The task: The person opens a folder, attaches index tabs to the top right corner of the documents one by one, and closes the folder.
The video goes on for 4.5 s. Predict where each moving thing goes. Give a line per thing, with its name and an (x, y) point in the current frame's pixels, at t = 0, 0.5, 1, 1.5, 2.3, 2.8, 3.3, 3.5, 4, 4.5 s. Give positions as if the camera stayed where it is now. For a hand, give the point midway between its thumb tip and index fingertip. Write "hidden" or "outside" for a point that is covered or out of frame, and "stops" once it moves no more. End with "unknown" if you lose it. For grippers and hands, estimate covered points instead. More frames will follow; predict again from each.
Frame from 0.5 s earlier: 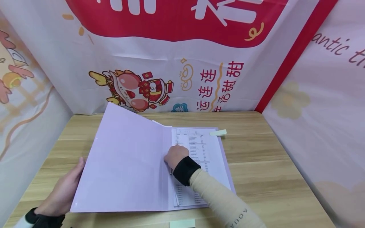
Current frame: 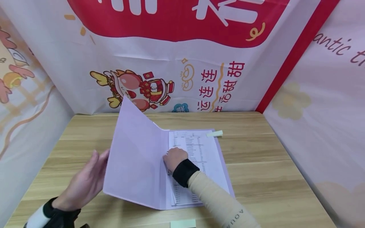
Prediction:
lavender document folder: (173, 167) (183, 169) (184, 163) (195, 161) (196, 166) stops
right hand: (166, 159) (177, 158) (208, 149) (225, 160) (223, 179) stops

